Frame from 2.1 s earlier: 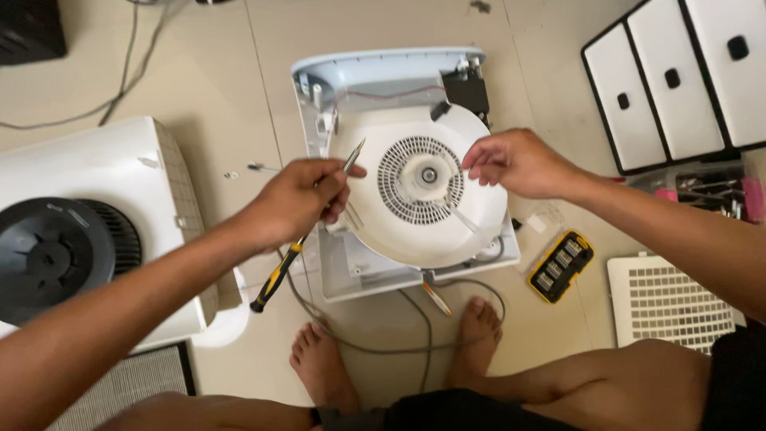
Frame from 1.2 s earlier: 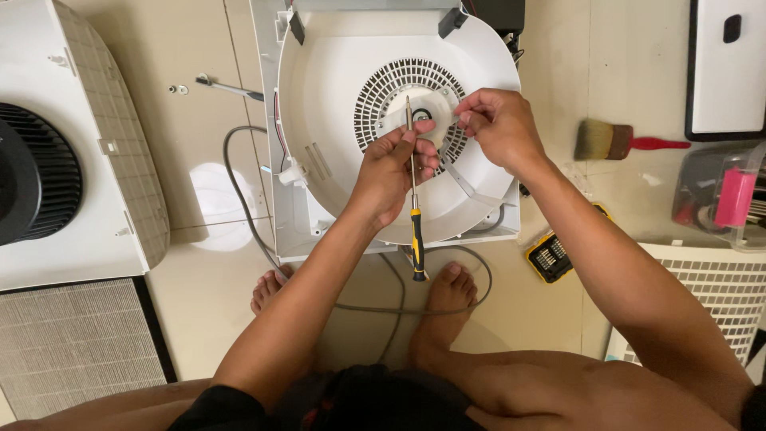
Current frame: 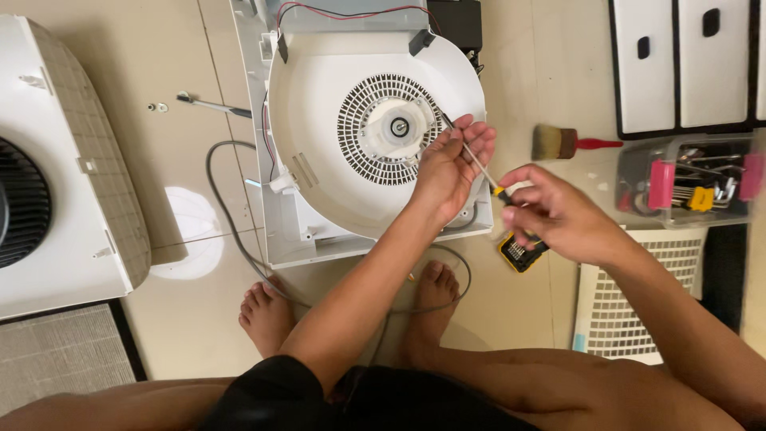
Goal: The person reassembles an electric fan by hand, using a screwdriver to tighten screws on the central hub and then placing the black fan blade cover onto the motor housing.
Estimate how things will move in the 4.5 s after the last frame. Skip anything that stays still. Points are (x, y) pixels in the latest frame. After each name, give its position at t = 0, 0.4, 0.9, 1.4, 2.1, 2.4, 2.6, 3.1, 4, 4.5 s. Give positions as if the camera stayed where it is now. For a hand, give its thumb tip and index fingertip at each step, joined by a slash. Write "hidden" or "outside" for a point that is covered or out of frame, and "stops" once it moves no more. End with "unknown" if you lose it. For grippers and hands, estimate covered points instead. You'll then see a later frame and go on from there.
yellow and black screwdriver: (491, 182) (533, 150) (548, 168) (532, 181) (527, 204) (503, 244) (493, 269) (522, 265) (511, 292) hidden
silver screwdriver bit: (436, 107) (465, 90) (563, 128) (541, 83) (565, 101) (549, 174) (540, 212) (543, 247) (581, 246) (550, 244)
left hand: (456, 130)/(470, 120) (482, 109)/(495, 90) (546, 138)/(568, 116) (530, 122)/(531, 86) (565, 137)/(561, 105) (557, 199)/(559, 178) (540, 224)/(538, 213) (549, 252)/(545, 246) (542, 258)/(535, 255) (534, 244)/(545, 228)
right hand: (500, 210)/(496, 189) (549, 178)/(556, 157) (543, 186)/(548, 156) (534, 221)/(525, 198) (516, 240)/(506, 231) (480, 274)/(477, 264) (494, 288)/(488, 275) (547, 250)/(540, 250) (587, 242)/(583, 242) (560, 246)/(555, 245)

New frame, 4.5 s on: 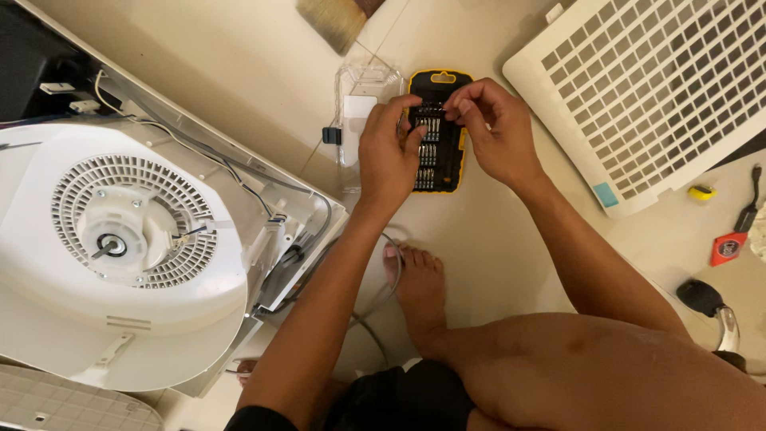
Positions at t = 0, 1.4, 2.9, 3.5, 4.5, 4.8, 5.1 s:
silver screwdriver bit: (446, 109) (439, 85) (430, 90) hidden hidden hidden hidden
left hand: (423, 129)/(417, 101) (414, 103)/(409, 88) (403, 107)/(403, 89) (405, 105)/(402, 85) (409, 108)/(412, 90) stops
right hand: (462, 100)/(456, 104) (447, 73)/(446, 71) (443, 80)/(439, 75) (429, 90)/(426, 83) (442, 95)/(440, 91) (439, 92)/(437, 85) (437, 90)/(434, 85)

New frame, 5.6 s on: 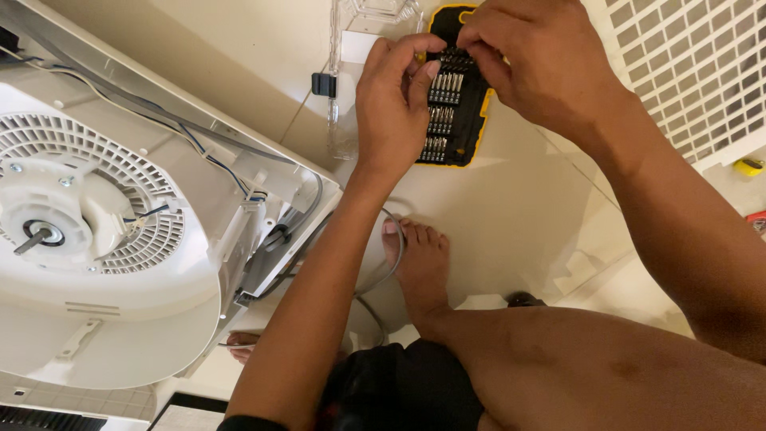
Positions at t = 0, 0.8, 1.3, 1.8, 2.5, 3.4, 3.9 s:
silver screwdriver bit: hidden hidden (480, 32) (470, 143) (230, 429) (146, 399) outside
left hand: (432, 64)/(438, 43) (431, 61)/(437, 40) (432, 65)/(436, 44) (448, 164)/(444, 166) outside/(247, 402) outside outside/(82, 424)
right hand: (480, 50)/(479, 44) (493, 37)/(481, 43) (508, 27)/(495, 25) (492, 130)/(512, 98) (253, 430)/(233, 426) (146, 402)/(142, 390) (117, 426)/outside

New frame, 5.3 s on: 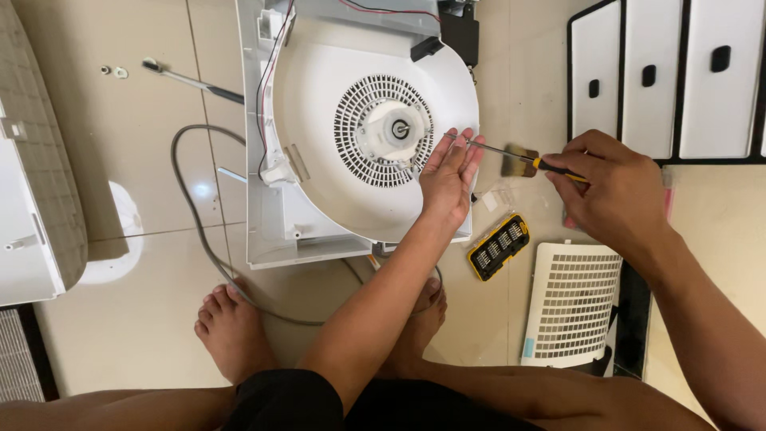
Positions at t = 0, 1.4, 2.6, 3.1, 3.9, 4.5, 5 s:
yellow and black screwdriver: (529, 159) (511, 145) (493, 139) (501, 132) (494, 128) (499, 130) (504, 129)
silver screwdriver bit: (452, 136) (438, 138) (446, 142) (446, 139) (447, 136) (462, 128) (465, 127)
left hand: (460, 143)/(457, 131) (451, 141)/(453, 135) (347, 192)/(367, 146) (352, 193)/(369, 151) (351, 193)/(369, 150) (352, 193)/(373, 150) (354, 192)/(376, 148)
right hand: (549, 173)/(549, 162) (529, 152)/(522, 144) (525, 150)/(525, 140) (539, 136)/(533, 130) (510, 128)/(522, 119) (539, 140)/(519, 120) (542, 136)/(527, 117)

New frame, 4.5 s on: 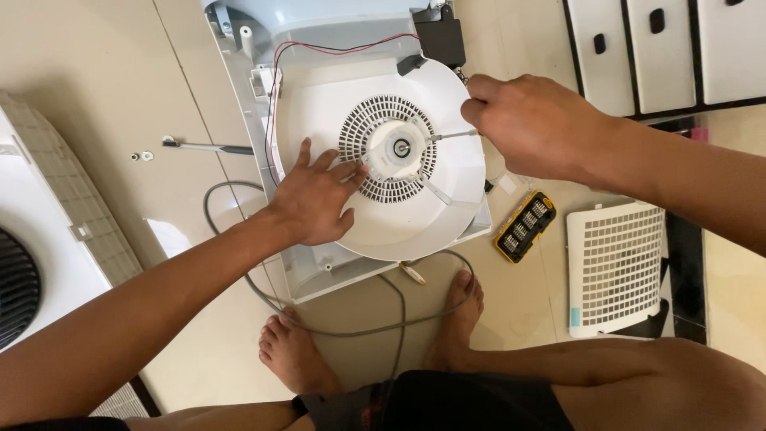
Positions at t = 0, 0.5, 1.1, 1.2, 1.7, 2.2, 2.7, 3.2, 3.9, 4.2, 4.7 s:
yellow and black screwdriver: (473, 133) (479, 130) (467, 127) (468, 127) (474, 127) (478, 127) (474, 121) (467, 130) (467, 129) (464, 117) (461, 123)
silver screwdriver bit: (436, 138) (439, 135) (437, 134) (436, 134) (437, 134) (434, 134) (433, 134) (432, 135) (437, 131) (436, 121) (436, 129)
left hand: (345, 215)/(358, 168) (347, 214)/(361, 166) (345, 213)/(360, 168) (345, 213)/(360, 167) (346, 213)/(359, 166) (345, 212)/(358, 168) (344, 211)/(358, 166) (345, 212)/(359, 166) (345, 208)/(357, 161) (341, 198)/(356, 154) (337, 198)/(355, 150)
right hand: (514, 137)/(491, 120) (518, 131)/(499, 114) (502, 126)/(494, 118) (504, 126)/(508, 121) (501, 126)/(500, 118) (510, 132)/(517, 126) (505, 123)/(513, 118) (506, 133)/(507, 125) (505, 137)/(512, 124) (501, 123)/(503, 124) (498, 121)/(511, 117)

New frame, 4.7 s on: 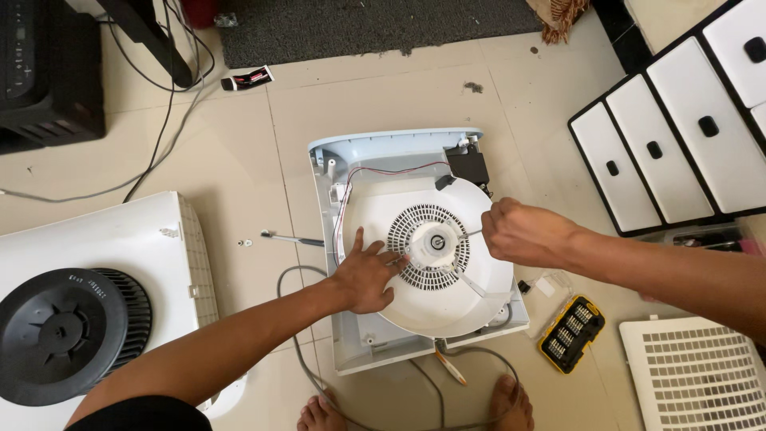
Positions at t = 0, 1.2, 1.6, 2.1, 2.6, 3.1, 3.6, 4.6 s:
yellow and black screwdriver: (482, 231) (496, 230) (505, 237) (495, 246) (388, 274) (237, 320) (227, 323) (253, 324)
silver screwdriver bit: (463, 236) (463, 236) (467, 241) (444, 227) (378, 191) (199, 266) (206, 270) (241, 258)
left hand: (387, 293)/(403, 256) (386, 292)/(402, 253) (384, 291)/(393, 259) (407, 264)/(397, 242) (391, 235)/(397, 244) (222, 289)/(244, 287) (220, 293)/(239, 290) (250, 285)/(268, 290)
right hand: (512, 229)/(521, 226) (507, 246)/(505, 236) (513, 246)/(511, 245) (505, 253)/(486, 241) (384, 278)/(379, 273) (302, 304)/(297, 300) (249, 252)/(244, 243) (296, 328)/(302, 323)

